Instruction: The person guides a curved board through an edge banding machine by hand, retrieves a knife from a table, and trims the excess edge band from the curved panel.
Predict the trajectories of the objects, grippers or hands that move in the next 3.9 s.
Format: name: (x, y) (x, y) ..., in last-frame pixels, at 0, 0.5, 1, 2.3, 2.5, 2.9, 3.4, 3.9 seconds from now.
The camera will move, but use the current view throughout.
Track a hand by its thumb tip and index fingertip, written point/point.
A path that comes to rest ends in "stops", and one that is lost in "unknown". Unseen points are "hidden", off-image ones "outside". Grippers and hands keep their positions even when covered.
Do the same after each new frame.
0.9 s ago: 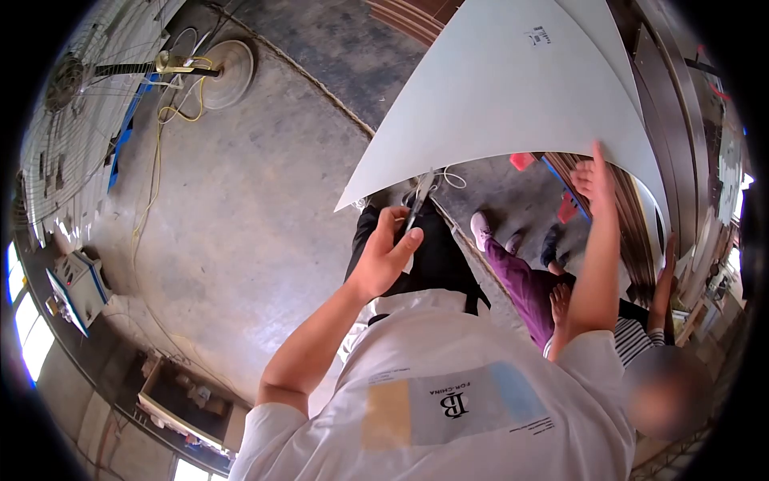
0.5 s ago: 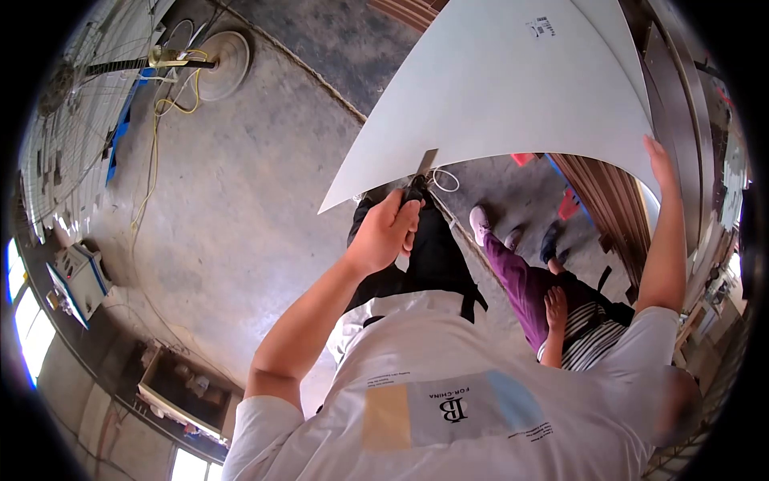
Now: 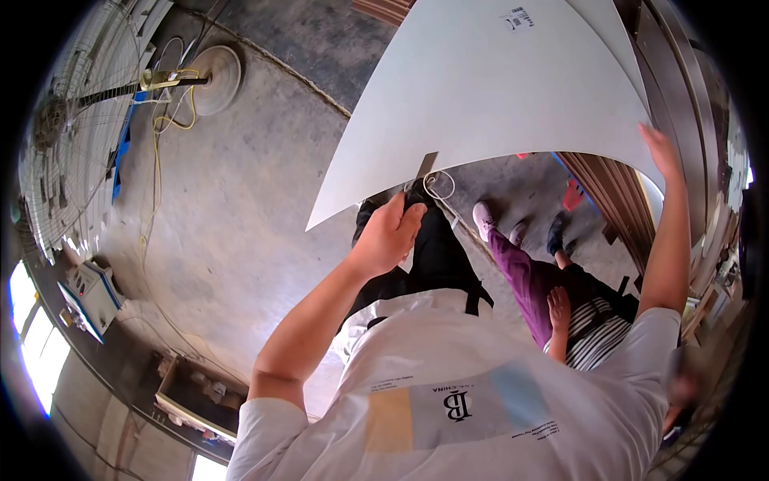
metal-bladed knife: (418, 182) (451, 170) (515, 157) (618, 163) (631, 169) (642, 179) (651, 189) (656, 193)
white curved panel with label: (483, 96) (492, 89) (532, 84) (621, 101) (623, 107) (611, 114) (611, 102) (616, 106)
left hand: (417, 206)/(418, 220) (452, 191)/(450, 206) (515, 175)/(507, 191) (617, 177)/(606, 181) (629, 180)/(621, 183) (645, 199)/(638, 196) (649, 198)/(642, 199) (654, 201)/(649, 204)
right hand: (640, 125)/(642, 126) (639, 125)/(643, 134) (644, 126)/(646, 136) (653, 134)/(650, 142) (655, 137)/(653, 148) (658, 143)/(651, 155) (663, 149)/(656, 163) (664, 159)/(656, 166)

